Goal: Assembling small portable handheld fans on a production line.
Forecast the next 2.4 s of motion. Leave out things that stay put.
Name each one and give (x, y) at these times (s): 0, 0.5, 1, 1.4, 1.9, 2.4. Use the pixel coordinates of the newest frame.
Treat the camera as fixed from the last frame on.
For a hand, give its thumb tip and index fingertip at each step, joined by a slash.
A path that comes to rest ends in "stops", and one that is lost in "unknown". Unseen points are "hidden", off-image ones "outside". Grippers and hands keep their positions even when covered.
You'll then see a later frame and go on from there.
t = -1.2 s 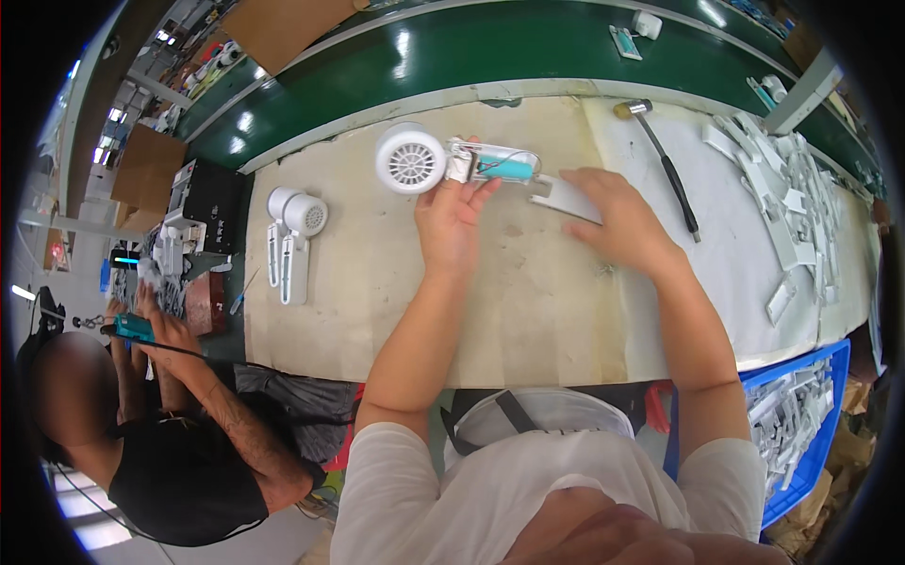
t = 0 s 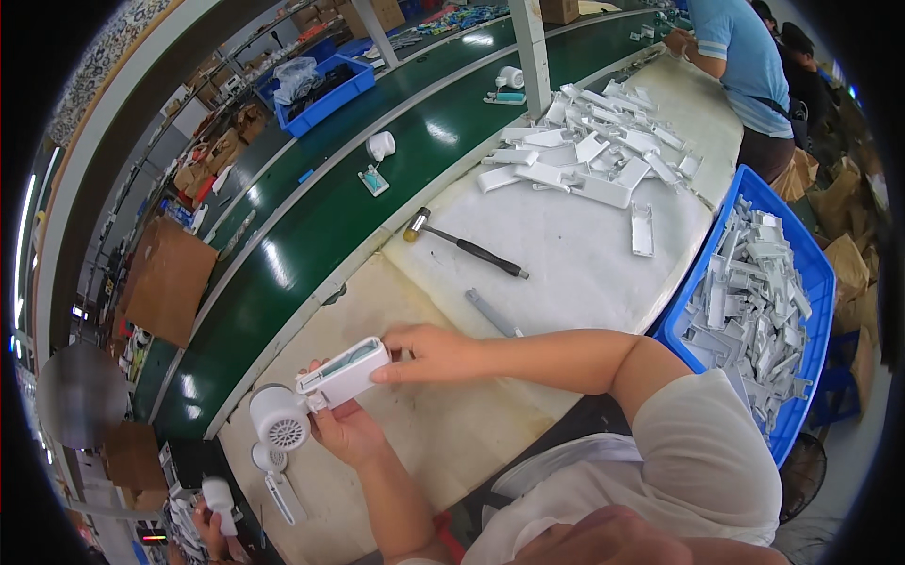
white handheld fan with teal battery: (304, 404) (311, 411) (307, 401) (280, 444) (277, 455) (277, 455)
white plastic handle cover: (348, 381) (373, 404) (339, 436) (315, 458) (290, 482) (290, 482)
white handheld fan with teal battery: (378, 161) (378, 161) (378, 161) (351, 186) (329, 214) (357, 350)
small white plastic hinge piece: hidden hidden hidden hidden (354, 389) (333, 350)
left hand: (315, 398)/(302, 374) (329, 415)/(317, 383) (318, 421)/(301, 412) (297, 463)/(270, 452) (354, 390)/(357, 381) (328, 352)/(342, 331)
right hand: (382, 377)/(365, 329) (393, 406)/(413, 381) (422, 369)/(416, 361) (364, 213)/(375, 194) (337, 234)/(342, 229) (402, 389)/(355, 337)

